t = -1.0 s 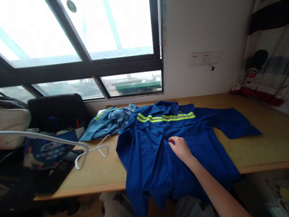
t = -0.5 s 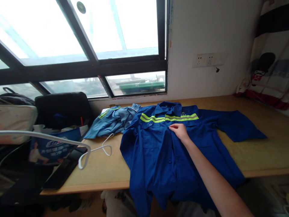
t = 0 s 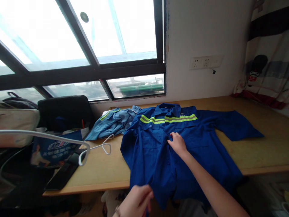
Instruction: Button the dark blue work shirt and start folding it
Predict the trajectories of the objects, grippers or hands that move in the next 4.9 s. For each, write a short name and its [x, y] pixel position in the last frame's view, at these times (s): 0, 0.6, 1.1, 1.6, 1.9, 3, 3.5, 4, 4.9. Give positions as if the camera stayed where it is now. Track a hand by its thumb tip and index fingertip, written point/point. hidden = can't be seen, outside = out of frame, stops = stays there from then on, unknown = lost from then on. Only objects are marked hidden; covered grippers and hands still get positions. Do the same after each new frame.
dark blue work shirt: [180, 151] [178, 149] [175, 153] [174, 155] [176, 155] [173, 155] [173, 154] [180, 148] [181, 154]
left hand: [156, 190]/[157, 196] [169, 137]/[169, 137] [167, 141]/[166, 140] [171, 138]/[168, 137] [172, 138]/[169, 137] [170, 136]/[165, 135] [171, 138]/[168, 134] [170, 126]/[170, 122] [173, 143]/[171, 142]
right hand: [170, 139]/[170, 136] [177, 132]/[175, 132] [173, 135]/[172, 134] [172, 136]/[170, 135] [173, 136]/[171, 135] [169, 140]/[170, 135] [176, 144]/[178, 137] [176, 130]/[178, 124] [175, 139]/[176, 139]

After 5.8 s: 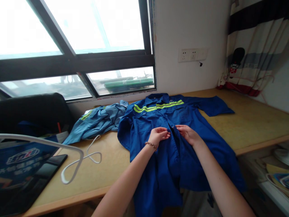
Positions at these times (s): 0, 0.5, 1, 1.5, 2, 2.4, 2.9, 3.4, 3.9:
dark blue work shirt: [174, 143] [173, 143] [174, 143] [174, 143] [173, 143] [173, 143] [174, 144] [175, 144] [174, 134]
left hand: [169, 132]/[167, 130] [169, 132]/[168, 131] [170, 133]/[168, 132] [170, 133]/[169, 134] [169, 131]/[166, 133] [168, 130]/[166, 131] [168, 132]/[165, 131] [172, 136]/[168, 132] [165, 126]/[165, 124]
right hand: [177, 130]/[174, 127] [174, 131]/[171, 129] [173, 131]/[171, 130] [170, 134]/[171, 134] [169, 134]/[171, 134] [169, 134]/[172, 132] [168, 134]/[172, 133] [171, 129]/[174, 134] [168, 139]/[168, 133]

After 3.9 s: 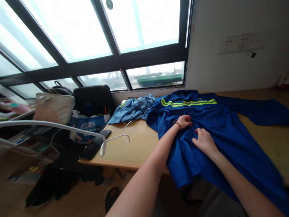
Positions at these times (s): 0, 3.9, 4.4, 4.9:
left hand: [193, 124]/[192, 122] [180, 121]/[179, 120] [184, 123]/[181, 124] [184, 124]/[184, 125]

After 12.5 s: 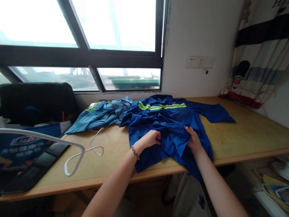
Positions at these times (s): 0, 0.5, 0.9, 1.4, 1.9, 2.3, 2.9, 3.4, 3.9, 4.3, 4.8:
left hand: [160, 145]/[160, 141] [165, 131]/[162, 131] [164, 130]/[164, 131] [167, 133]/[166, 134] [169, 133]/[167, 134] [165, 130]/[164, 133] [164, 130]/[161, 131] [165, 132]/[162, 130] [166, 132]/[164, 133] [168, 133]/[164, 137] [168, 133]/[165, 136]

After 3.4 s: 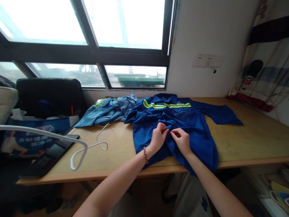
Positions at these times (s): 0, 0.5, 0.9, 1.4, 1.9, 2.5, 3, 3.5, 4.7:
dark blue work shirt: [176, 128] [176, 128] [176, 128] [175, 128] [176, 130] [180, 139] [180, 141] [179, 143] [179, 138]
left hand: [169, 130]/[166, 128] [170, 130]/[168, 132] [172, 131]/[168, 135] [173, 131]/[169, 134] [164, 144]/[160, 133] [118, 175]/[122, 168] unknown
right hand: [172, 132]/[171, 133] [171, 134]/[170, 138] [172, 135]/[172, 140] [175, 131]/[177, 135] [178, 153]/[178, 142] [259, 183]/[255, 168] unknown

